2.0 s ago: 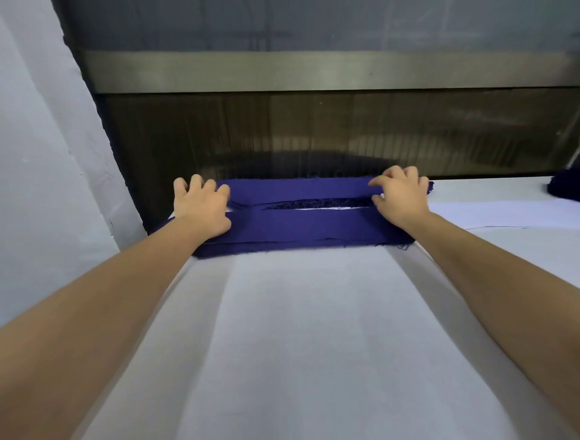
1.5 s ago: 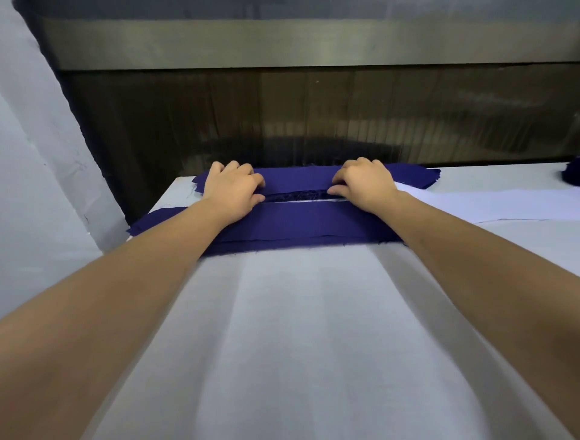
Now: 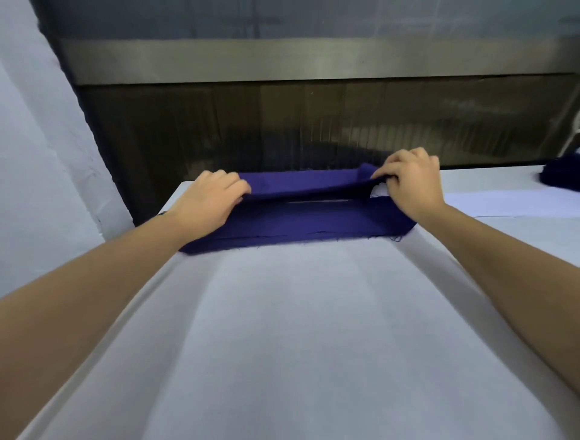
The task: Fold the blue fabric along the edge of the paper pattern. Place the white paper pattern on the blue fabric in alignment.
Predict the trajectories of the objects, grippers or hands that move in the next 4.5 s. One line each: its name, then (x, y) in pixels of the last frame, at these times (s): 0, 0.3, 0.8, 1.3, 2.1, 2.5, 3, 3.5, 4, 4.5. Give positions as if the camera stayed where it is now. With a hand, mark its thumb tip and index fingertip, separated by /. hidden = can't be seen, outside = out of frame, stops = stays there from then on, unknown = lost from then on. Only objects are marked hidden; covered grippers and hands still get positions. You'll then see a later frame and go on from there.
blue fabric strip: (306, 182) (309, 221) (308, 248) (316, 277) (338, 278) stops
white paper pattern strip: (498, 203) (498, 203) (498, 203) (498, 203) (498, 203) (507, 203) (511, 203) (509, 199) (507, 197) (511, 194)
left hand: (241, 191)/(248, 187) (229, 233)/(245, 229) (223, 258)/(248, 250) (245, 269)/(255, 269) (308, 231)/(312, 220) (329, 254)/(345, 246) (328, 254)/(347, 247) (369, 226)/(378, 220) (412, 187)/(412, 170) (415, 158)/(405, 164)
right hand: (392, 173)/(373, 175) (418, 217)/(389, 218) (443, 241)/(397, 240) (445, 252)/(403, 256) (425, 207)/(428, 210) (436, 197)/(435, 201) (451, 197)/(458, 204) (447, 175)/(439, 181) (436, 182)/(432, 172) (439, 178)/(440, 170)

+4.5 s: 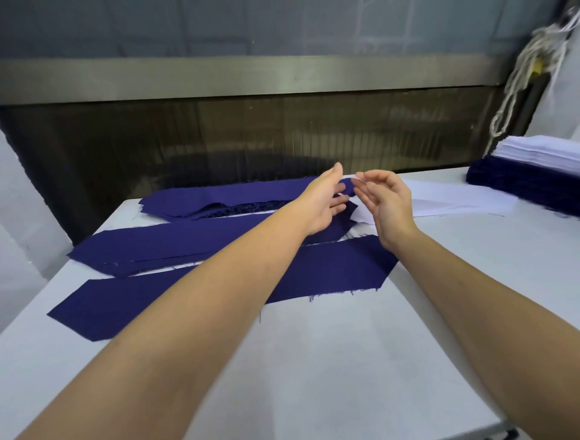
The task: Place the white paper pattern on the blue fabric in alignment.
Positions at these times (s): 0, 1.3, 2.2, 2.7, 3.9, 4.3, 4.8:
white paper pattern strip: (430, 195) (260, 217) (245, 269) (252, 280) (255, 277) (256, 275) (265, 273)
left hand: (341, 167)/(338, 173) (177, 220)/(173, 206) (126, 280)/(133, 263) (136, 290)/(145, 270) (128, 300)/(146, 288) (131, 302)/(149, 281) (137, 284)/(153, 269)
right hand: (364, 184)/(363, 177) (379, 204)/(368, 202) (374, 250)/(366, 243) (386, 245)/(376, 241) (389, 254)/(375, 249) (393, 255)/(375, 252) (392, 229)/(385, 222)

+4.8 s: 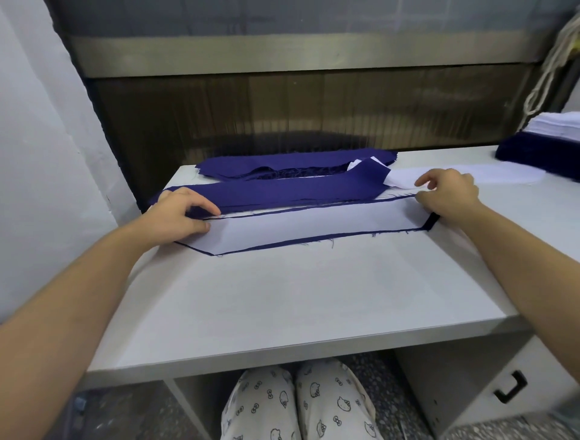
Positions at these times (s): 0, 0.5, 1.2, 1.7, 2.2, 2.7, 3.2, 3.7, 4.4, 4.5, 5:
white paper pattern strip: (480, 173) (460, 168) (467, 164) (471, 159) (472, 158) (410, 163) (328, 173) (302, 206) (302, 220) stops
left hand: (209, 224)/(221, 213) (265, 192)/(273, 186) (324, 179)/(332, 176) (389, 154)/(386, 149) (397, 138)/(398, 138) (336, 149)/(351, 137) (246, 168)/(256, 155) (209, 199)/(214, 192) (206, 208)/(216, 207) (205, 212)/(212, 210) (205, 225)/(211, 222)
right hand: (423, 191)/(417, 185) (398, 179)/(397, 169) (407, 163)/(403, 163) (414, 148)/(410, 153) (402, 150)/(398, 150) (425, 170)/(412, 158) (402, 177)/(402, 160) (399, 196)/(392, 187) (402, 194)/(394, 196) (407, 198)/(396, 196) (422, 195)/(399, 190)

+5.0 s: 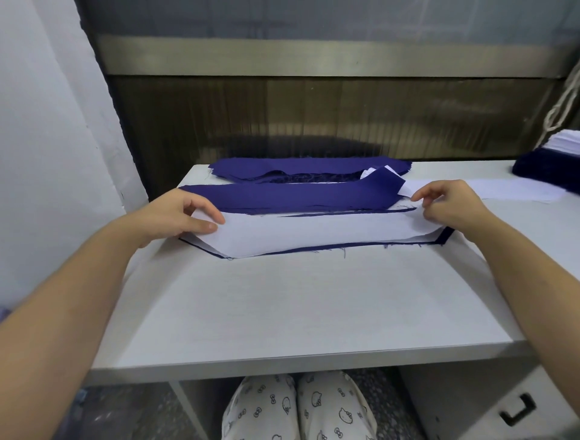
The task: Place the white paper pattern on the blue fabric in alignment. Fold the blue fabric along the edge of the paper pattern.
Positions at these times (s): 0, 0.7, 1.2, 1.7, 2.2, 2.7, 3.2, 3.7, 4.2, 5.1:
left hand: (217, 226)/(223, 224) (213, 225)/(219, 224) (212, 229)/(217, 227) (211, 233)/(221, 226) (199, 226)/(217, 224) (199, 223)/(216, 222) (196, 228)/(217, 222) (223, 199)/(232, 189) (271, 173)/(266, 158) (261, 159)/(260, 157)
right hand: (437, 208)/(413, 201) (438, 210)/(416, 206) (434, 214)/(415, 211) (434, 214)/(417, 212) (432, 215)/(416, 213) (438, 209)/(419, 207) (436, 208)/(419, 208) (398, 190)/(386, 190) (341, 171)/(335, 164) (346, 168)/(344, 162)

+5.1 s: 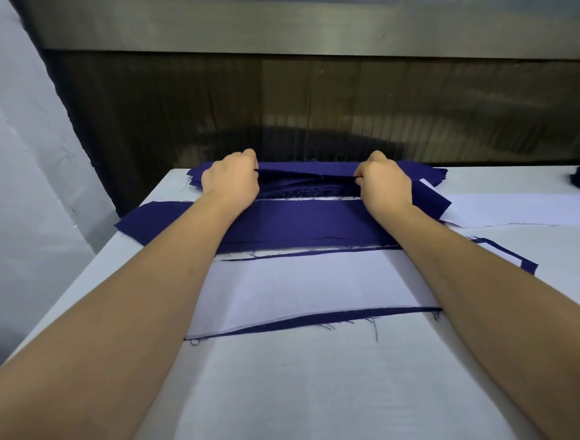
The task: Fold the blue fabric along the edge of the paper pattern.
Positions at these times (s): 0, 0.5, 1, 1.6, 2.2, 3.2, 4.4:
blue fabric strip: (310, 169) (310, 166) (312, 161) (314, 195) (332, 225) (336, 238) (334, 274)
left hand: (254, 167)/(252, 163) (248, 166)/(246, 159) (235, 155)/(233, 154) (234, 194)/(232, 198) (210, 206)/(212, 205) (181, 223)/(201, 226) (175, 263)/(185, 263)
right hand: (365, 178)/(362, 170) (375, 169)/(365, 158) (408, 148)/(387, 145) (433, 170)/(414, 165) (473, 193)/(459, 190) (492, 225)/(485, 205) (497, 245)/(465, 237)

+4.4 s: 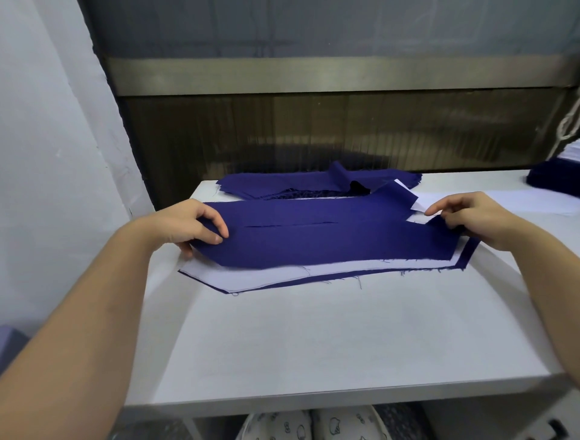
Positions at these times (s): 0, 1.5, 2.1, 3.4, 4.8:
blue fabric strip: (331, 243) (334, 247) (334, 248) (334, 248) (304, 200)
left hand: (219, 240)/(227, 239) (228, 250)/(235, 247) (224, 251)/(233, 250) (226, 246)/(228, 239) (201, 188)/(206, 180)
right hand: (452, 225)/(428, 220) (460, 221)/(440, 217) (461, 223)/(439, 220) (436, 230)/(455, 231) (398, 177)/(403, 173)

